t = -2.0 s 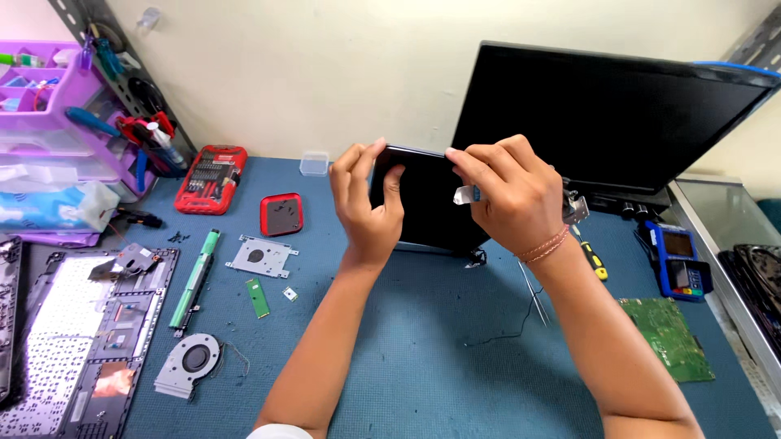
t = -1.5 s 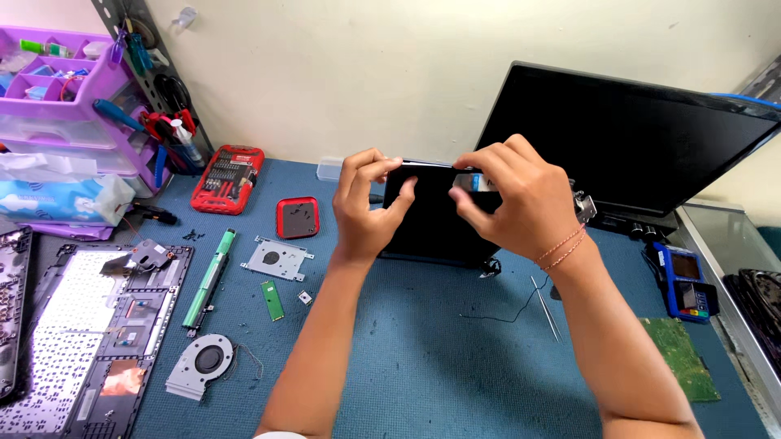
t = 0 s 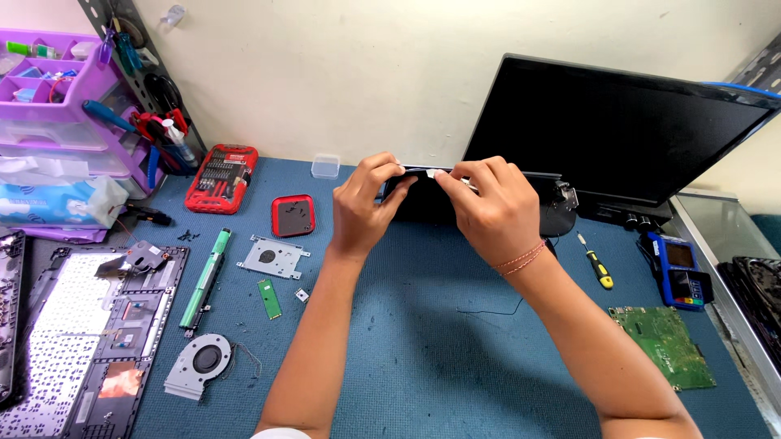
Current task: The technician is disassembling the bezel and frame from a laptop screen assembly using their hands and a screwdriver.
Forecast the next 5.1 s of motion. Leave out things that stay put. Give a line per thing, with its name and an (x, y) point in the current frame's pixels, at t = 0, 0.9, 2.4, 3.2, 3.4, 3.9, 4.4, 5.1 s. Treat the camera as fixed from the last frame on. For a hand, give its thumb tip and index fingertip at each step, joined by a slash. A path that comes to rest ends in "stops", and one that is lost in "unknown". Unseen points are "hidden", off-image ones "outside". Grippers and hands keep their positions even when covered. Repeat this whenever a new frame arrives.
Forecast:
laptop screen assembly with hinges: (430, 199) (435, 197) (451, 196) (471, 197) (480, 195) stops
black plastic screen bezel: (421, 173) (429, 169) (447, 169) (476, 169) (489, 162) (488, 160) (487, 165) (492, 169)
flat metal pry tool with blue and yellow label: (442, 176) hidden hidden hidden hidden hidden hidden (547, 144)
left hand: (411, 175)/(404, 171) (407, 167)/(414, 167) (403, 170)/(422, 165) (437, 171)/(455, 167) (471, 159)/(477, 156) (466, 157)/(473, 157) (468, 163)/(474, 162) (459, 164)/(468, 164)
right hand: (454, 176)/(439, 175) (460, 157)/(456, 168) (486, 163)/(493, 171) (505, 168)/(513, 174) (512, 159)/(522, 168) (510, 161)/(516, 166) (511, 154)/(519, 162) (552, 144)/(558, 143)

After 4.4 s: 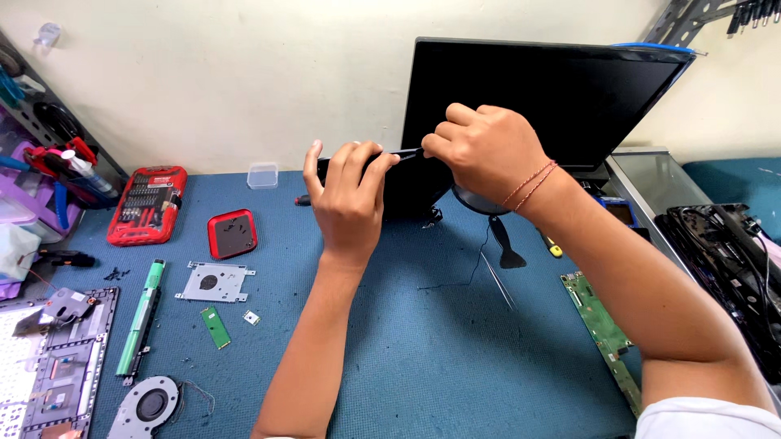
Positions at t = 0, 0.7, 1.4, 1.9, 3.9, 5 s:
laptop screen assembly with hinges: (409, 187) (407, 187) (394, 184) (394, 179) (397, 253) (375, 258)
black plastic screen bezel: (409, 157) (414, 163) (393, 164) (389, 194) outside (344, 363)
flat metal pry tool with blue and yellow label: hidden (466, 128) (472, 165) (472, 134) (494, 259) (489, 270)
left hand: (388, 159)/(393, 157) (379, 161)/(388, 160) (367, 160)/(322, 149) (376, 164)/(335, 185) outside/(15, 274) (236, 180)/(235, 201)
right hand: (431, 143)/(441, 150) (471, 127)/(477, 126) (431, 173)/(444, 127) (447, 168)/(445, 136) (470, 264)/(476, 258) (460, 283)/(457, 282)

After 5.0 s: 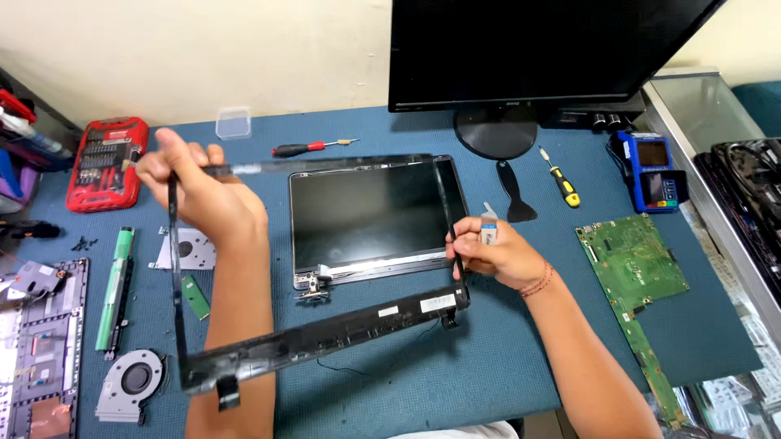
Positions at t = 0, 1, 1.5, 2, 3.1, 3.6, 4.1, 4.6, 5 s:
black plastic screen bezel: (327, 335) (169, 295) outside outside stops
flat metal pry tool with blue and yellow label: (489, 228) hidden hidden hidden (493, 184) (487, 186) (489, 191) (494, 195) (494, 195)
left hand: (161, 137)/(169, 164) outside outside outside (295, 211)/(280, 200) (292, 216)/(284, 201) (291, 239)/(287, 212) (290, 238)/(294, 208) (285, 261)/(288, 220)

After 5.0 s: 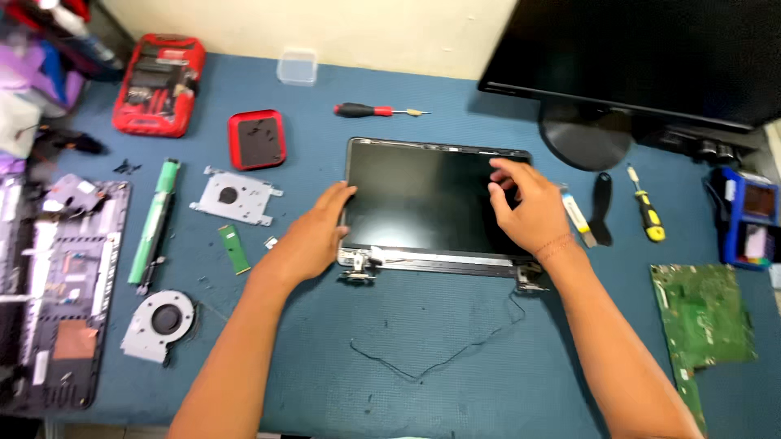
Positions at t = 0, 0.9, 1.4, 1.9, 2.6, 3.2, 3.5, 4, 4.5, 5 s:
red and black screwdriver: (381, 111) (549, 128) (614, 196) (614, 200) (608, 201) (605, 201) (604, 201) (602, 201) (616, 202) (649, 223)
left hand: (344, 237)/(355, 193) (345, 229)/(347, 186) (349, 205)/(343, 184) (348, 210)/(346, 186) (351, 207)/(349, 186) (339, 207)/(337, 188) (338, 206)/(338, 191) (337, 205)/(338, 191) (345, 210)/(342, 194) (493, 293)/(499, 276)
right hand: (498, 186)/(495, 166) (534, 135)/(536, 118) (617, 199)/(642, 186) (617, 202)/(664, 192) (616, 201)/(659, 190) (613, 201)/(657, 189) (610, 202)/(654, 188) (610, 202)/(655, 188) (618, 203)/(686, 187) (636, 225)/(767, 202)

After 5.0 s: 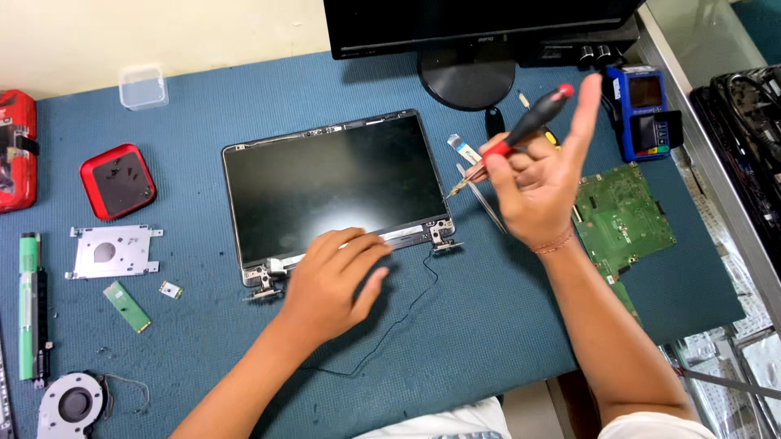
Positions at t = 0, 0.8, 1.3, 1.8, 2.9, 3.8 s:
red and black screwdriver: (504, 146) (491, 156) (475, 166) (461, 186) (452, 190) hidden
left hand: (381, 266)/(384, 246) (408, 242)/(419, 226) (411, 236)/(411, 207) (398, 217)/(398, 207) (372, 202)/(377, 201) outside
right hand: (497, 151)/(596, 91) (488, 157)/(538, 111) (478, 169)/(499, 131) (461, 186)/(486, 165) (451, 187)/(471, 188) unknown

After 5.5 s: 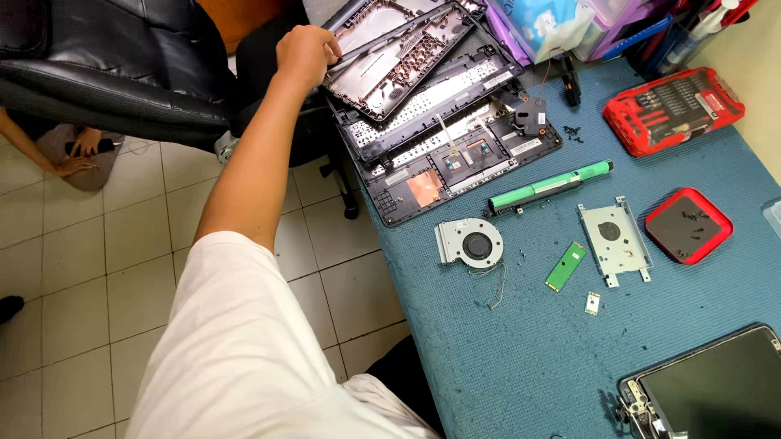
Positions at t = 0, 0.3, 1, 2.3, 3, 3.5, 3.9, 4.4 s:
left hand: (322, 51)/(337, 58) (316, 54)/(339, 53) (730, 136)/(721, 130) outside outside outside outside outside

